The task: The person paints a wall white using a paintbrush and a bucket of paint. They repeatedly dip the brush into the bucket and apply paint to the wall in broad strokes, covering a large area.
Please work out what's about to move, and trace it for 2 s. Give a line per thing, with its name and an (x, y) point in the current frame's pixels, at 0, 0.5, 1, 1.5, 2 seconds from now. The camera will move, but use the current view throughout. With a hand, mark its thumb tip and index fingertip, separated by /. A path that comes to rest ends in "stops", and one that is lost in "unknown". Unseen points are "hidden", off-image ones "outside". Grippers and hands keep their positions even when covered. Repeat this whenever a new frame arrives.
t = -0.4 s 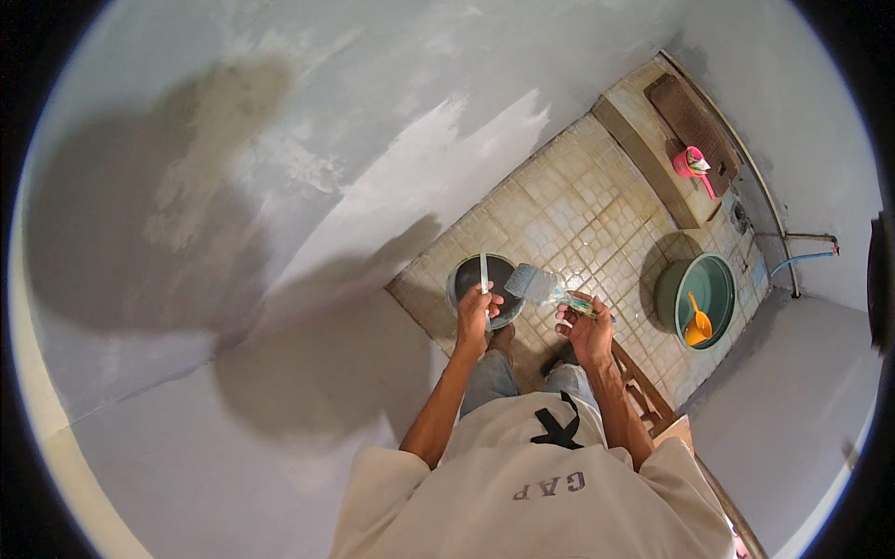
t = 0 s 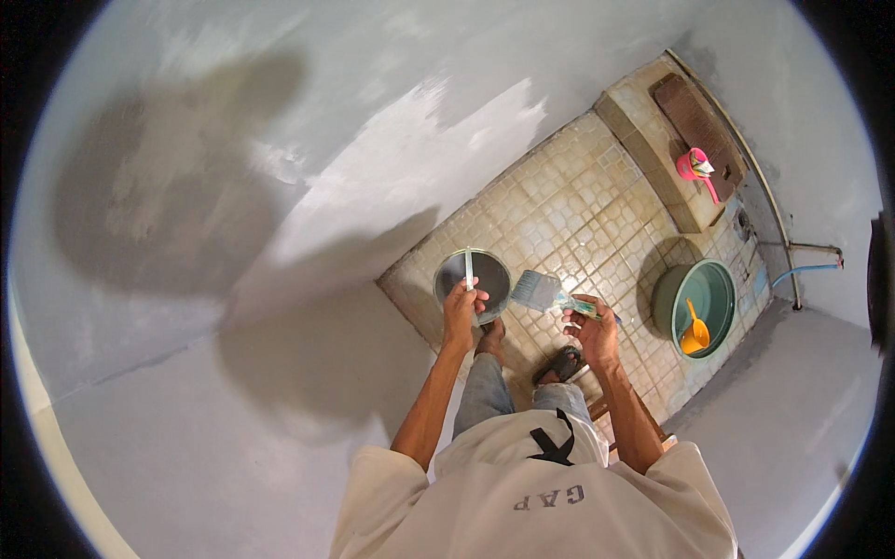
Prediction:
small paint bucket with white handle: (471, 285) (483, 278) (493, 249) (501, 237) (502, 237)
wide paintbrush with green and blue handle: (554, 296) (536, 285) (532, 255) (511, 235) (500, 232)
left hand: (472, 291)/(477, 280) (480, 280)/(487, 271) (497, 247)/(498, 240) (485, 238)/(481, 236) (435, 228)/(429, 218)
right hand: (601, 300)/(575, 297) (554, 292)/(548, 285) (537, 258)/(537, 252) (511, 236)/(513, 232) (497, 234)/(500, 229)

